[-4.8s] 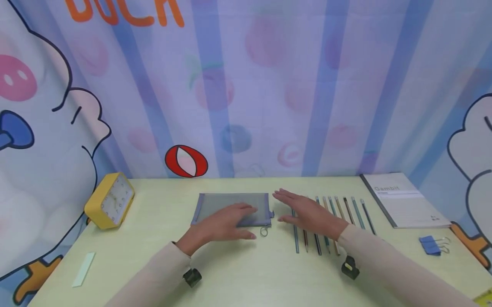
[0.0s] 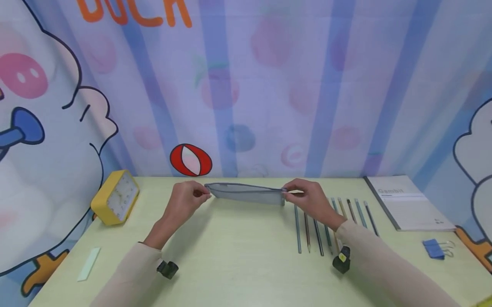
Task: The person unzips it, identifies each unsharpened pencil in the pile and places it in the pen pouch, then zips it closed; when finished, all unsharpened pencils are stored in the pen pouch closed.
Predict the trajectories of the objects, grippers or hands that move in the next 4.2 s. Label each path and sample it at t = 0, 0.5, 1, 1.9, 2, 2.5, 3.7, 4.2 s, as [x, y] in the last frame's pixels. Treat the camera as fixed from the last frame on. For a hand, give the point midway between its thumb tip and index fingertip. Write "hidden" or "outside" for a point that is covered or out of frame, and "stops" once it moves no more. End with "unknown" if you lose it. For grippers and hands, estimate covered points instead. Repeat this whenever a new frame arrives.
gray mesh zipper pen pouch: [245, 193] [246, 194] [246, 196] [240, 207] stops
left hand: [213, 192] [214, 189] [233, 190] [233, 202] stops
right hand: [278, 190] [278, 191] [279, 193] [276, 188] [277, 188] [299, 178] [349, 200] [350, 205]

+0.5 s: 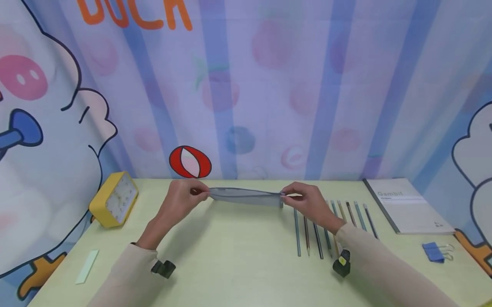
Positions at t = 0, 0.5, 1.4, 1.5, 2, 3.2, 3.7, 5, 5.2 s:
gray mesh zipper pen pouch: [245, 196] [246, 198] [240, 210] stops
left hand: [213, 191] [232, 192] [232, 204] stops
right hand: [278, 193] [278, 195] [276, 190] [277, 190] [299, 180] [349, 203] [350, 207] [350, 214] [350, 217]

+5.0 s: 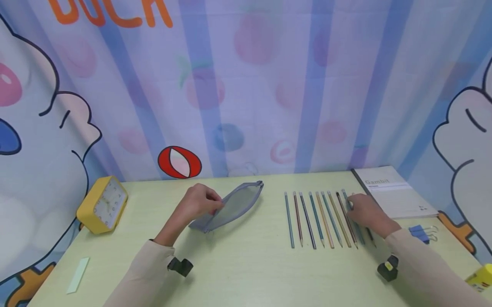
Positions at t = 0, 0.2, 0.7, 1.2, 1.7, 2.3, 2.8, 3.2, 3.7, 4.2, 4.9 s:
light blue unsharpened pencil: [354, 218] [353, 218] [345, 208] [305, 211] [260, 216] [243, 210] hidden hidden hidden hidden hidden
left hand: [224, 201] [223, 201] [223, 200] [224, 200] [228, 201] [233, 202] [235, 200] [234, 200] [231, 199] stops
right hand: [341, 205] [340, 207] [332, 188] [296, 187] [257, 196] [242, 193] [240, 197] [250, 191] [274, 186] [318, 187] [329, 196]

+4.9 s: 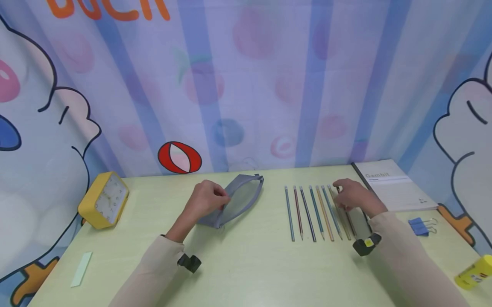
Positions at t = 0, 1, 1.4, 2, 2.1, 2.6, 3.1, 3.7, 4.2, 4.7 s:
pale yellow unsharpened pencil: [340, 214] [340, 214] [338, 212] [316, 205] [302, 206] [253, 205] [239, 200] hidden hidden hidden
right hand: [329, 190] [327, 197] [326, 196] [304, 186] [293, 187] [251, 190] [239, 189] [236, 195] [244, 185] [274, 177]

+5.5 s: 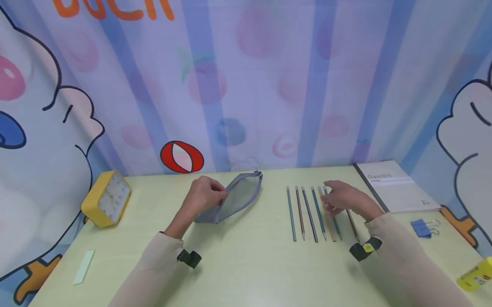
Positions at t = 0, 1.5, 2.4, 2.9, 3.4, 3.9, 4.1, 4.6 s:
orange unsharpened pencil: [328, 217] [327, 217] [325, 211] [286, 208] [242, 205] [234, 195] [236, 186] [234, 186]
right hand: [317, 187] [313, 197] [316, 183] [277, 183] [240, 188] [237, 190] [237, 190] [242, 189]

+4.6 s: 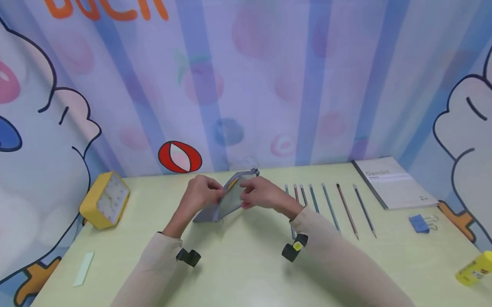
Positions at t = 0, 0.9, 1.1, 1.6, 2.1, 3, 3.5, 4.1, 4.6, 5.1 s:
dark blue striped unsharpened pencil: [304, 197] [304, 197] [304, 197] [304, 197] [304, 197] [304, 197] [304, 197] [307, 209] [304, 199] [270, 187]
right hand: [241, 188] [311, 183] [313, 187] [317, 185] [319, 183] [300, 192] [300, 196] [298, 196] [297, 181] [270, 175]

